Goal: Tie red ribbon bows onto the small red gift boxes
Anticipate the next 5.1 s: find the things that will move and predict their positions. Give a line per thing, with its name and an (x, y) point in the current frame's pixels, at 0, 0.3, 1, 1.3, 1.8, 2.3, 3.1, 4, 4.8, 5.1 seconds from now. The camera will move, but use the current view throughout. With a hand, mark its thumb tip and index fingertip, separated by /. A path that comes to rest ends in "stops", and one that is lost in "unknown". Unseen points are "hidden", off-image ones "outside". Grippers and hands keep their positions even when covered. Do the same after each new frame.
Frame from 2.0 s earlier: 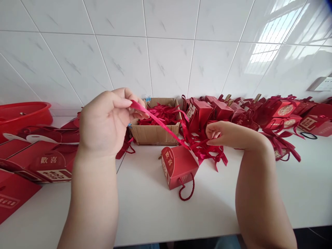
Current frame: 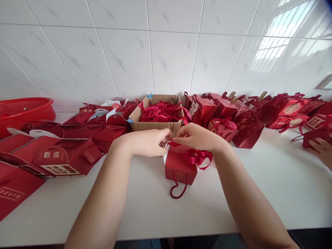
red satin ribbon: (191, 154) (191, 154) (191, 154) (192, 153) (193, 155) (198, 156) (169, 136) (163, 140) (159, 139) (160, 139)
left hand: (169, 153)/(169, 146) (169, 152)/(170, 144) (168, 151)/(170, 145) (170, 151)/(171, 143) (167, 146)/(169, 148) (165, 150)/(165, 150) (160, 105)/(160, 102) (145, 96)/(142, 89) (121, 89)/(117, 78) (121, 85)/(113, 78)
right hand: (175, 142)/(188, 145) (176, 143)/(189, 144) (176, 143)/(190, 143) (176, 143)/(188, 145) (175, 144)/(188, 147) (173, 146)/(186, 148) (197, 141)/(190, 138) (200, 151)/(199, 150) (199, 148)/(200, 145) (205, 142)/(208, 137)

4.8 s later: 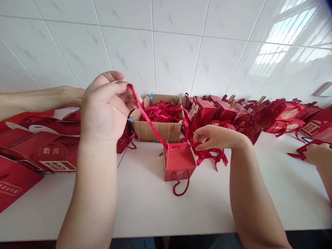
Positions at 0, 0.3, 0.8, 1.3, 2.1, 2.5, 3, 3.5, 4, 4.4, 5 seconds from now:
red satin ribbon: (160, 138) (161, 139) (161, 139) (161, 137) (162, 133) (176, 106) (190, 110) (189, 116) (190, 114) (175, 116) (168, 119)
left hand: (125, 88)/(121, 78) (125, 85)/(118, 77) (119, 88)/(114, 76) (117, 82)/(114, 75) (139, 82)/(128, 67) (172, 95)/(169, 65) (185, 117)/(189, 109) (187, 125)/(182, 117) (182, 114)/(187, 117) (183, 100)/(186, 109) (171, 97)/(170, 111)
right hand: (198, 149)/(199, 146) (204, 143)/(207, 138) (208, 141)/(202, 142) (204, 130)/(222, 135) (230, 99)/(206, 103) (183, 114)/(180, 99) (191, 108)/(183, 99) (196, 107)/(192, 97) (194, 107)/(195, 94) (202, 106)/(200, 92) (215, 102)/(222, 84)

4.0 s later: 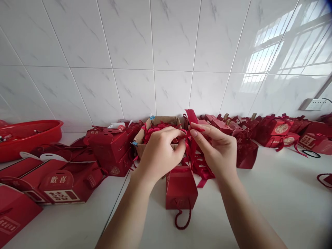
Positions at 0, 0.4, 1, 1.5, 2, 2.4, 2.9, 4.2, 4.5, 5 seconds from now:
red satin ribbon: (190, 140) (178, 142) (172, 145) (170, 145) (171, 145) (173, 146) (173, 145) (173, 144) (173, 143) (183, 141)
left hand: (183, 139)/(187, 141) (183, 129)/(186, 135) (173, 127)/(173, 137) (173, 126)/(170, 138) (174, 123)/(173, 129) (177, 123)/(177, 125) (177, 122)/(177, 124) (178, 122)/(177, 124) (177, 121)/(175, 122) (190, 128)/(188, 127)
right hand: (193, 134)/(193, 124) (199, 132)/(196, 123) (210, 128)/(213, 116) (208, 129)/(208, 124) (211, 127)/(213, 119) (210, 128)/(211, 118) (208, 133)/(209, 119) (213, 128)/(213, 113) (213, 128)/(212, 112) (205, 129)/(207, 118)

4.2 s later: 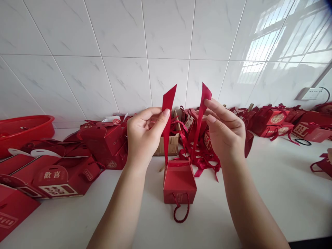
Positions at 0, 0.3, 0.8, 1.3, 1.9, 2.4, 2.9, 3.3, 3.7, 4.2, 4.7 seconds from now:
red satin ribbon: (167, 136) (166, 135) (177, 132) (190, 123) (188, 127) (187, 126) (179, 134) (181, 133) (179, 136) (178, 127) (178, 127)
left hand: (171, 112)/(170, 114) (170, 112)/(169, 113) (184, 119)/(182, 118) (193, 128)/(184, 126) (191, 128)/(179, 129) (189, 126)/(178, 124) (178, 131)/(179, 140) (181, 132)/(178, 142) (174, 138)/(180, 141) (173, 130)/(173, 129) (164, 122)/(162, 120)
right hand: (208, 118)/(208, 101) (207, 117)/(207, 101) (200, 119)/(201, 107) (192, 127)/(187, 119) (191, 125)/(190, 135) (190, 127)/(190, 136) (186, 141)/(179, 141) (186, 136)/(178, 137) (185, 136)/(178, 137) (185, 128)/(180, 130) (194, 126)/(195, 134)

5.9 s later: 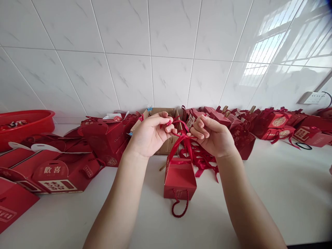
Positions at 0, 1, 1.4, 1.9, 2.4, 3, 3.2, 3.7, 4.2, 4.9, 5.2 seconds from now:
red satin ribbon: (183, 137) (181, 153) (181, 156) (181, 158) (181, 159) (182, 160) (183, 160) stops
left hand: (169, 121)/(167, 116) (177, 141)/(172, 142) (174, 151)/(168, 156) (172, 158)/(165, 158) (170, 165)/(165, 163) (174, 168)/(161, 162) (177, 169)/(161, 162) (175, 173)/(163, 164) (176, 159)/(159, 168) (171, 159)/(157, 164) (175, 155)/(164, 161)
right hand: (201, 116)/(204, 128) (190, 135)/(196, 147) (189, 147)/(201, 155) (191, 156)/(203, 156) (194, 159)/(198, 160) (198, 161)/(201, 158) (200, 162)/(204, 158) (205, 161)/(206, 157) (208, 162)/(210, 158) (206, 157)/(214, 155) (206, 160)/(215, 161)

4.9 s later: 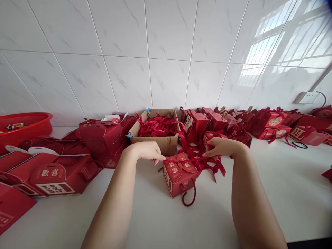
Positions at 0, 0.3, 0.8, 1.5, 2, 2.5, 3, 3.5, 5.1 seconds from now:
small red gift box with cord handle: (181, 176) (181, 178) (181, 178) (180, 178) (180, 178) (180, 182) (178, 179) (178, 179) (177, 182)
red satin ribbon: (182, 160) (183, 161) (182, 157) (183, 165) (182, 164) (181, 168) (177, 161) (179, 161) (178, 166)
left hand: (169, 160)/(155, 165) (172, 156)/(162, 162) (170, 126)/(169, 139) (178, 127)/(175, 125) (169, 120)/(165, 116) (169, 119)/(163, 120) (171, 120)/(170, 122) (176, 120)/(181, 115) (177, 183)/(175, 165)
right hand: (204, 157)/(212, 155) (204, 160)/(212, 162) (199, 133)/(200, 144) (189, 174)/(197, 168) (193, 167)/(188, 166) (195, 169)/(184, 174) (189, 139)/(191, 148) (196, 122)/(203, 140) (184, 179)/(179, 168)

